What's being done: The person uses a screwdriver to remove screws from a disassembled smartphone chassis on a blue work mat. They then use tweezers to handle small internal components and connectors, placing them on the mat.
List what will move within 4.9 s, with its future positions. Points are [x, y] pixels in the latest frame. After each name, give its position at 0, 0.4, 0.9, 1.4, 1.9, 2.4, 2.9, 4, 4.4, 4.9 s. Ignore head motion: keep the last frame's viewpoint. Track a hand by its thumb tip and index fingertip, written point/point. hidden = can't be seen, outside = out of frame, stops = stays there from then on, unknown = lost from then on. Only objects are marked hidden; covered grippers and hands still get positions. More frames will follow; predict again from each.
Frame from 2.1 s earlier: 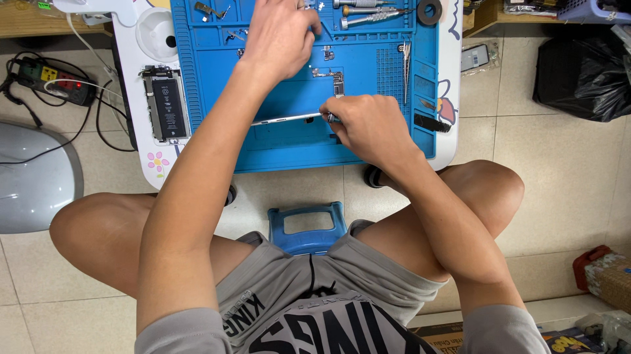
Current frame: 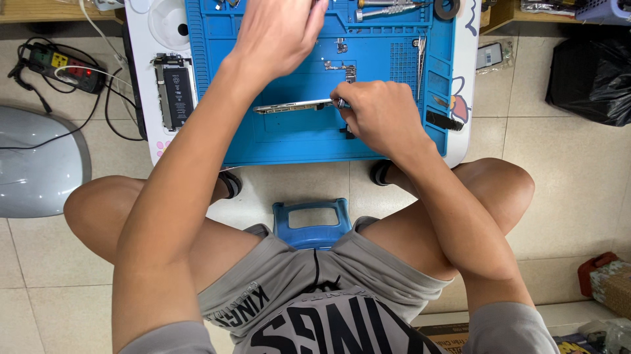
smartphone chassis: [301, 105] [308, 105] [282, 102] stops
light blue precision screwdriver: [341, 102] [338, 101] [382, 81] [351, 68] stops
left hand: [323, 0]/[312, 7] [299, 82]/[298, 88] [295, 81]/[298, 86] [285, 69]/[290, 72] [286, 71]/[290, 74] [286, 71]/[291, 74] [292, 73]/[293, 75] [297, 76]/[294, 75] [298, 78]/[296, 77] [305, 85]/[292, 66]
right hand: [344, 106]/[338, 99] [342, 105]/[335, 101] [362, 60]/[340, 52] [338, 60]/[334, 63] [335, 59]/[330, 62] [335, 58]/[330, 61] [337, 57]/[332, 60] [336, 59]/[332, 62] [336, 59]/[332, 62] [342, 56]/[341, 60]

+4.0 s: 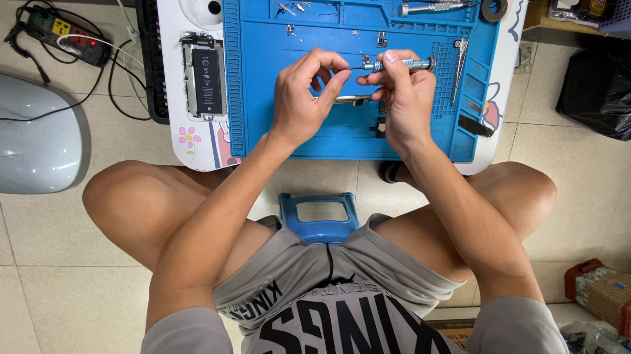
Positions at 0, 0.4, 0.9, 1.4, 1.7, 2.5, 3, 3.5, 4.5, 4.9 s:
smartphone chassis: [341, 99] [341, 99] [341, 99] [325, 102] [321, 94] stops
light blue precision screwdriver: [396, 65] [396, 66] [399, 63] [396, 60] [399, 63] [353, 92] [354, 89] [353, 88] hidden hidden
left hand: [348, 72]/[345, 70] [348, 73]/[346, 72] [354, 82]/[346, 60] [318, 106]/[322, 87] [298, 98]/[312, 80] [315, 100]/[316, 89] [313, 100]/[312, 93] [313, 99]/[313, 91] [313, 98]/[311, 93] [315, 100]/[313, 88]
right hand: [387, 55]/[380, 59] [387, 55]/[380, 59] [393, 54]/[389, 57] [393, 50]/[390, 55] [419, 56]/[397, 58] [338, 90]/[345, 91] [339, 87]/[345, 90] [338, 87]/[344, 89] [333, 81]/[335, 81] [325, 79]/[324, 80]

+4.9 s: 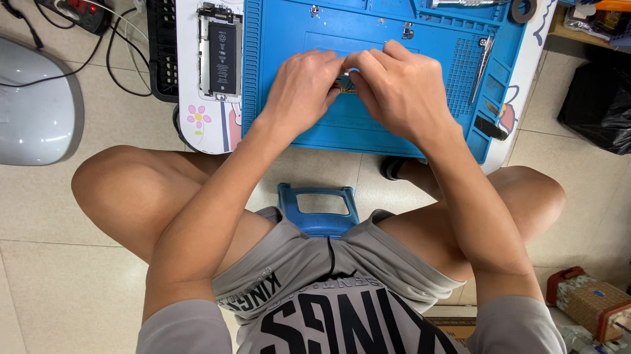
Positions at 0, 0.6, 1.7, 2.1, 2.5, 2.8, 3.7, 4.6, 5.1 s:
right hand: [355, 67]/[354, 68] [353, 68]/[356, 69] [362, 72]/[360, 70] [358, 76]/[358, 68] [364, 70]/[360, 68] [361, 72]/[360, 65] [364, 81]/[352, 69] [355, 71]/[354, 62] [352, 68]/[354, 68]

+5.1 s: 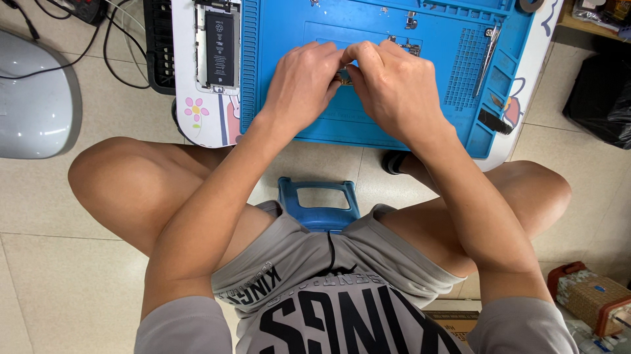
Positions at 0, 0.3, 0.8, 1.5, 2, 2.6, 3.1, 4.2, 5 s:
smartphone chassis: [344, 76] [343, 77] [345, 77] [344, 77] [345, 76] [357, 75] [361, 72] [360, 69] [384, 64]
light blue precision screwdriver: hidden hidden hidden hidden hidden [431, 68] [457, 77] [461, 74] [509, 73]
left hand: [334, 79]/[333, 72] [335, 79]/[332, 74] [335, 79]/[333, 71] [334, 79]/[335, 73] [335, 76]/[333, 73] [347, 82]/[336, 75] [346, 75]/[343, 76] [339, 72]/[339, 70] [376, 88]/[380, 55]
right hand: [353, 60]/[355, 59] [352, 62]/[357, 65] [356, 64]/[356, 63] [351, 64]/[361, 61] [353, 61]/[365, 62] [431, 53]/[436, 46] [458, 61]/[465, 57] [458, 58]/[478, 43] [544, 27]/[517, 40]

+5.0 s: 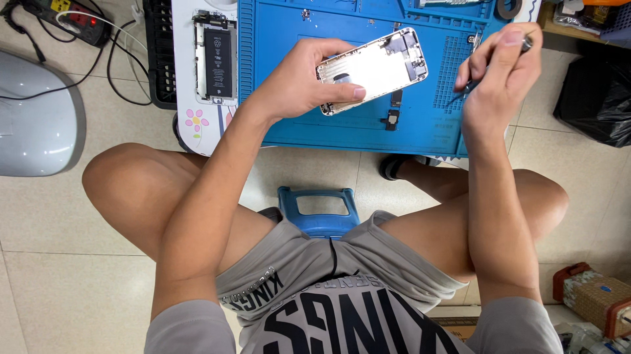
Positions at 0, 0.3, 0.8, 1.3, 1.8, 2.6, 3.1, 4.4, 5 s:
smartphone chassis: [372, 71] [373, 91] [369, 83] [371, 68] [365, 51] [360, 75] [366, 98] [356, 105] [354, 107]
light blue precision screwdriver: [488, 74] [459, 70] [446, 75] [448, 76] [442, 78] [427, 85] [419, 87] [404, 102] [400, 103]
left hand: [365, 93]/[368, 63] [365, 104]/[379, 75] [356, 74]/[365, 46] [351, 48]/[357, 65] [346, 41]/[351, 35] [361, 56]/[356, 64] [375, 84]/[354, 91] [359, 73]/[344, 93] [355, 76]/[342, 94]
right hand: [516, 30]/[494, 43] [421, 64]/[422, 43] [409, 67]/[404, 65] [420, 59]/[411, 55] [415, 62]/[410, 55] [397, 78]/[389, 73] [386, 78]/[392, 91] [374, 93]/[382, 100] [372, 96]/[379, 102]

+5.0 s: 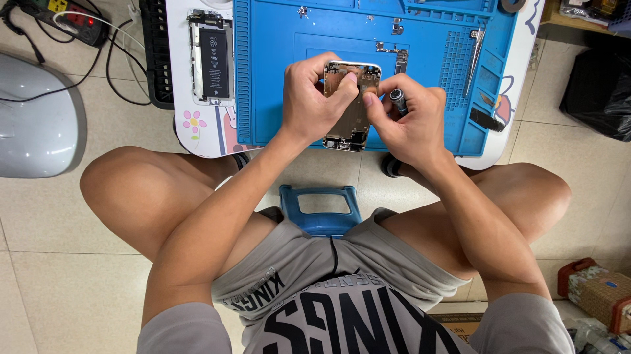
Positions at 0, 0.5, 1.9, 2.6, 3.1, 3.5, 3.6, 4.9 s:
smartphone chassis: [350, 106] [364, 95] [362, 105] [357, 83] [334, 78] [345, 83] [344, 81] [341, 85]
light blue precision screwdriver: [397, 101] [419, 89] [411, 103] [416, 79] [443, 54] [410, 54] [399, 61] outside
left hand: [351, 74]/[338, 93] [340, 68]/[363, 75] [342, 63]/[337, 81] [366, 73]/[362, 75] [340, 85]/[330, 74] [338, 90]/[333, 87] [338, 87]/[332, 85] [322, 95]/[322, 90]
right hand: [369, 95]/[376, 101] [384, 79]/[390, 93] [379, 94]/[388, 106] [383, 68]/[382, 79] [415, 40]/[407, 51] [386, 47]/[386, 52] [384, 57]/[378, 58] outside

